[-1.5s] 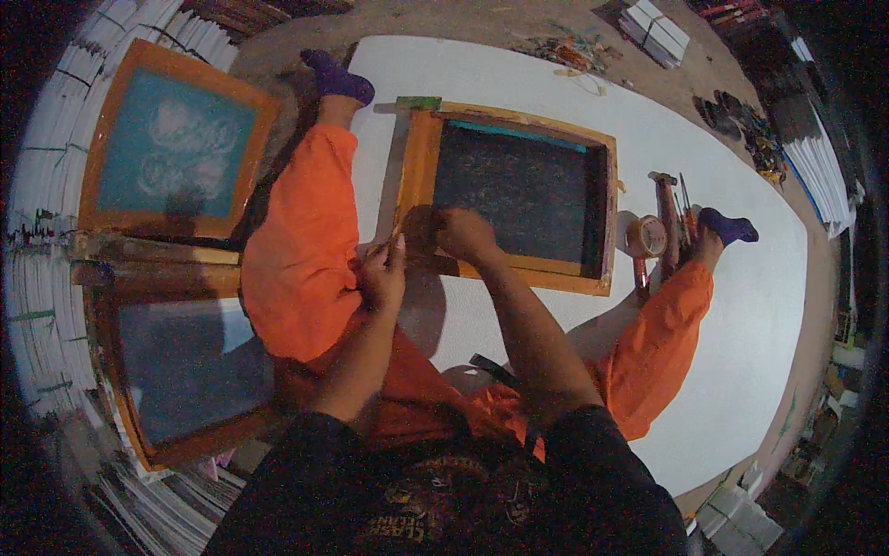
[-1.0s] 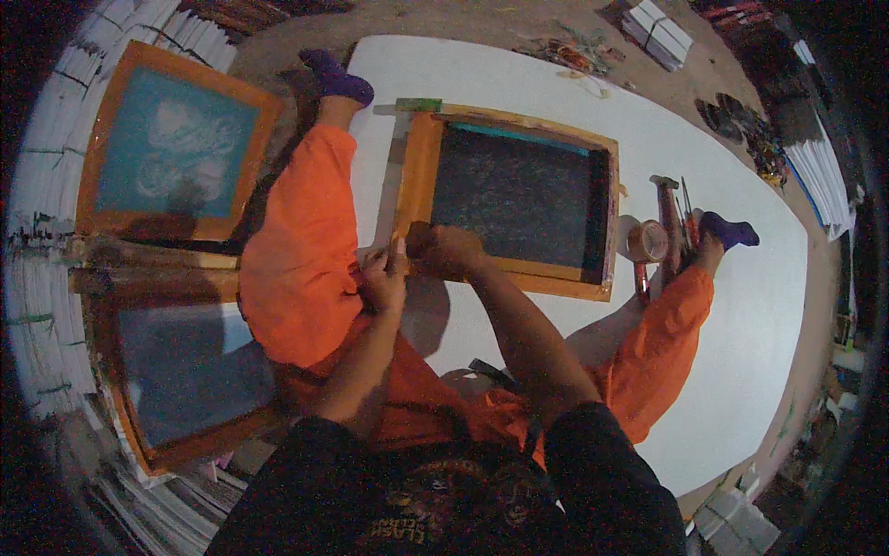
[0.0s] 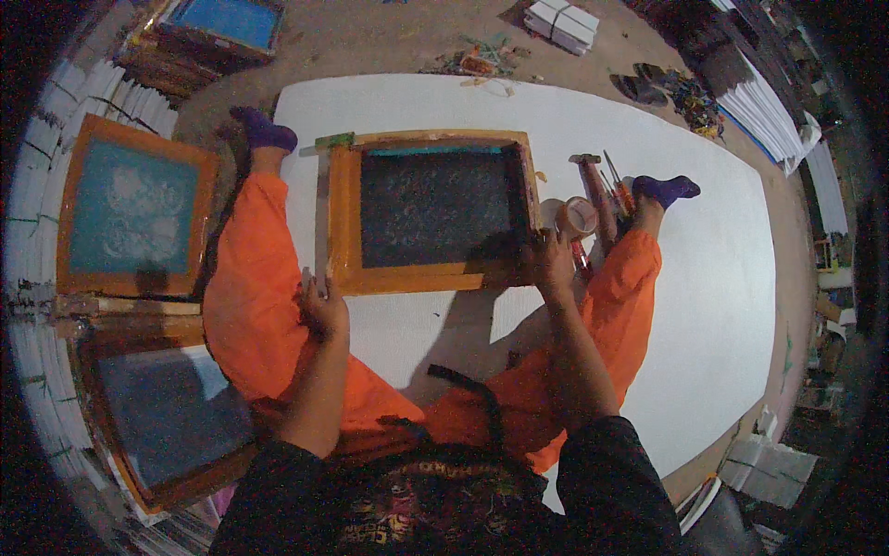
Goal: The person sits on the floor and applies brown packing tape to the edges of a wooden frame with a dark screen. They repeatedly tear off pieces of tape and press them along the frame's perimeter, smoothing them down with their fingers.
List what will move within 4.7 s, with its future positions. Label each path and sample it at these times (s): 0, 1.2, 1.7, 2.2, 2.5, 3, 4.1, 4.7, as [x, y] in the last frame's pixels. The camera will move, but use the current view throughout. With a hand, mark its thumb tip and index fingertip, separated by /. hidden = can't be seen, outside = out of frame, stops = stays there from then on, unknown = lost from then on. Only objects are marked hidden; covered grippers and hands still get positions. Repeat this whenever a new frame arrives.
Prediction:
wooden frame with dark screen: [433, 208] [411, 201] [415, 202] [418, 202] [412, 201] [415, 198] [419, 196] [421, 191]
roll of brown packing tape: [578, 217] [578, 217] [578, 217] [578, 217] [578, 217] [578, 217] [578, 217] [553, 200]
left hand: [331, 271]/[321, 273] [372, 265]/[341, 238] [356, 253]/[341, 237] [343, 271]/[337, 264] [342, 270]/[342, 265] [349, 285]/[347, 276] [334, 270]/[331, 277] [369, 250]/[363, 243]
right hand: [526, 247]/[542, 232] [431, 303]/[426, 281] [465, 298]/[468, 283] [462, 296]/[465, 276] [447, 294]/[447, 280] [355, 264]/[352, 248] [418, 228]/[423, 200] [544, 228]/[551, 216]

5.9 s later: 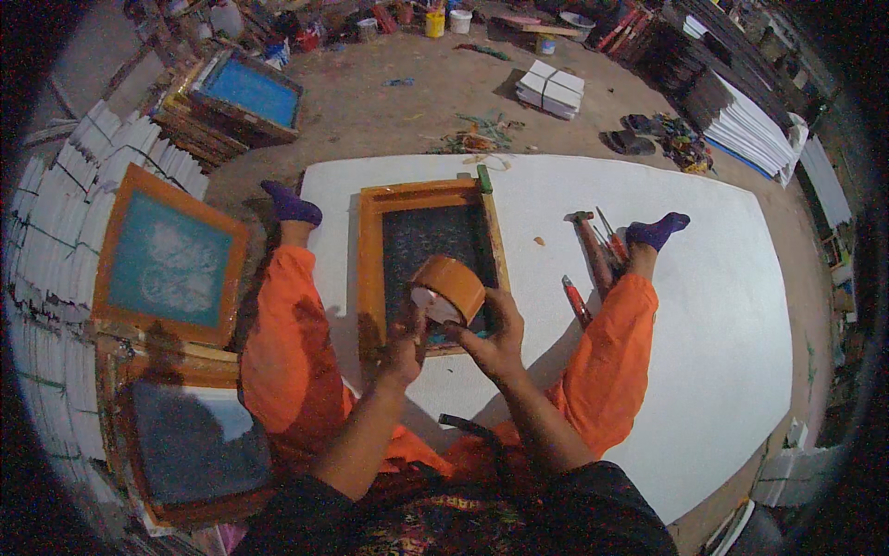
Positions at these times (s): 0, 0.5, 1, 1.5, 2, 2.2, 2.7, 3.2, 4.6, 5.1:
roll of brown packing tape: [446, 292] [435, 303] [425, 301] [426, 297] [429, 332] [424, 338] [430, 355] [432, 362] [455, 347] [456, 336]
left hand: [419, 309]/[423, 282] [434, 300]/[427, 273] [388, 286]/[414, 283] [436, 312]/[422, 275] [409, 343]/[434, 310] [408, 346]/[432, 311] [417, 360]/[446, 319] [414, 367]/[448, 333] [420, 319]/[454, 312] [446, 336]/[444, 320]
right hand: [453, 325]/[477, 291] [442, 328]/[453, 278] [444, 330]/[468, 284] [437, 345]/[463, 312] [456, 340]/[461, 305] [455, 350]/[457, 321] [469, 335]/[466, 316] [457, 339]/[460, 330] [479, 332]/[483, 330] [454, 334]/[464, 318]

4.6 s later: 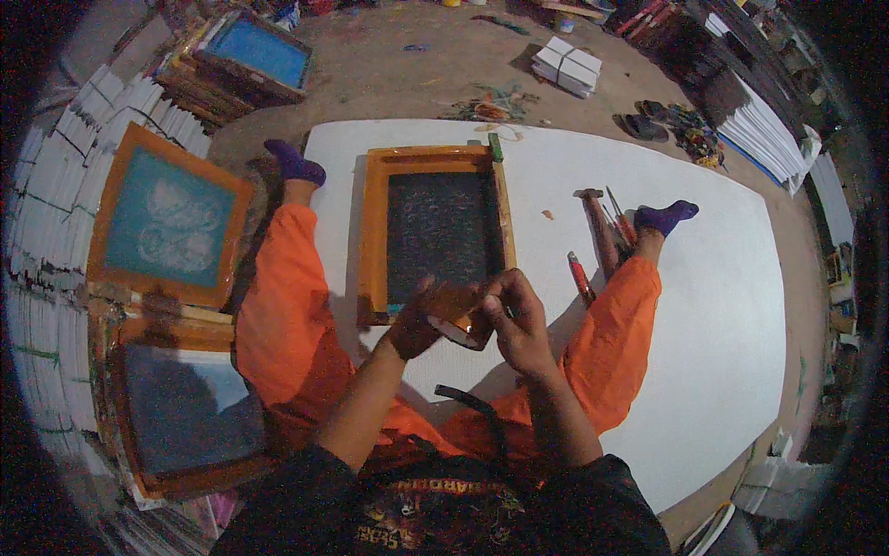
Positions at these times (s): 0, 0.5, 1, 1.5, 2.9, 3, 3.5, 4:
roll of brown packing tape: [460, 314] [462, 302] [467, 296] [485, 302] [514, 271] [528, 278] [553, 316] [540, 313]
strip of brown tape: hidden hidden hidden [444, 293] [437, 263] [441, 270] [449, 308] [447, 312]
left hand: [423, 284]/[458, 278] [449, 303]/[449, 286] [465, 284]/[451, 278] [431, 283]/[419, 285] [383, 253]/[381, 257] [379, 258]/[376, 262] [368, 294]/[361, 301] [373, 304]/[365, 309]
right hand: [484, 300]/[489, 298] [457, 301]/[469, 285] [456, 324]/[484, 282] [486, 312]/[488, 280] [515, 286]/[520, 261] [524, 289]/[524, 265] [547, 332]/[553, 301] [542, 325]/[543, 307]

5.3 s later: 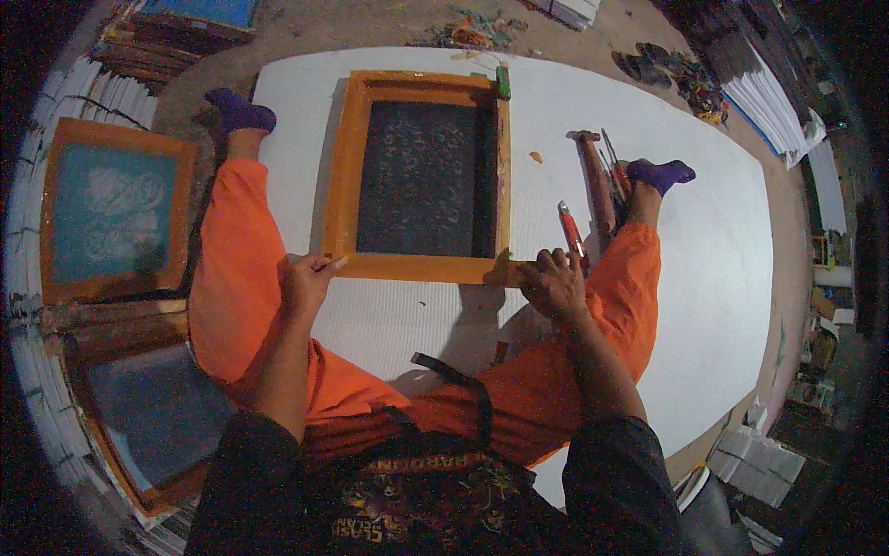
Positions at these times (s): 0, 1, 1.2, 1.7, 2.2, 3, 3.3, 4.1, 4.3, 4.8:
red utility knife: [571, 231] [570, 225] [564, 223] [541, 240] [567, 229] [507, 277] [506, 276] [506, 274] [505, 273] [503, 282]
right hand: [528, 284]/[526, 267] [573, 235]/[585, 229] [569, 235]/[579, 233] [556, 242]/[567, 235] [570, 238]/[577, 229] [511, 293]/[508, 270] [512, 289]/[509, 268] [511, 292]/[508, 266] [509, 294]/[507, 264] [506, 309]/[504, 277]

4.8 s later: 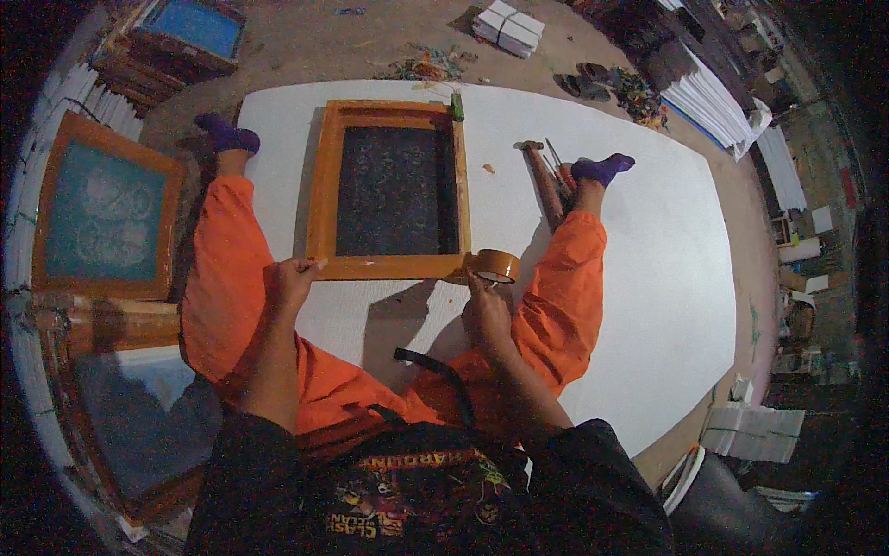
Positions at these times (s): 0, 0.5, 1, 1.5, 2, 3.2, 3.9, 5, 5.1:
roll of brown packing tape: [497, 265] [495, 265] [509, 262] [523, 200] stops
red utility knife: [471, 277] [496, 251] [525, 244] [543, 204] [527, 236] stops
strip of brown tape: [390, 267] [390, 268] [391, 270] [391, 267] [388, 267] [397, 241] [395, 241] [394, 262] [395, 264]
left hand: [323, 263]/[312, 270] [321, 264]/[310, 272] [316, 265]/[307, 273] [316, 263]/[305, 275] [318, 262]/[308, 272] [322, 235]/[313, 240] [318, 239]/[311, 241] [321, 263]/[324, 255] [322, 269]/[324, 261]
right hand: [476, 303]/[471, 275] [487, 274]/[506, 249] [515, 274]/[519, 254] [519, 218]/[535, 197] [508, 230]/[531, 217] [481, 244]/[485, 243] [482, 249]/[478, 242] [474, 270]/[469, 265] [475, 271]/[471, 267]

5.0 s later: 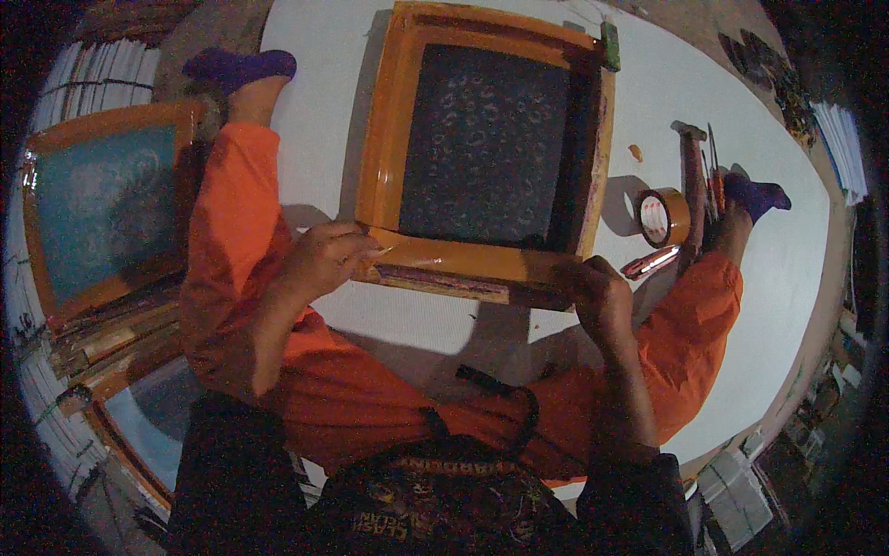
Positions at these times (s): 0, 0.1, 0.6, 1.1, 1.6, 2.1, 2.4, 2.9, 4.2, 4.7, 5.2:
left hand: [367, 255]/[373, 242] [369, 261]/[374, 248] [374, 266]/[373, 256] [373, 262]/[371, 258] [369, 265]/[373, 258] [372, 267]/[371, 259] [376, 268]/[374, 260] [374, 268]/[372, 258] [378, 264]/[374, 259] [376, 253]/[374, 244] [464, 253]/[443, 257]
right hand: [574, 284]/[570, 273] [574, 284]/[570, 274] [568, 283]/[566, 274] [577, 284]/[567, 276] [573, 288]/[568, 283] [570, 292]/[572, 290] [569, 289]/[570, 287] [566, 287]/[566, 283] [560, 286]/[561, 282] [571, 283]/[571, 278] [504, 268]/[504, 263]

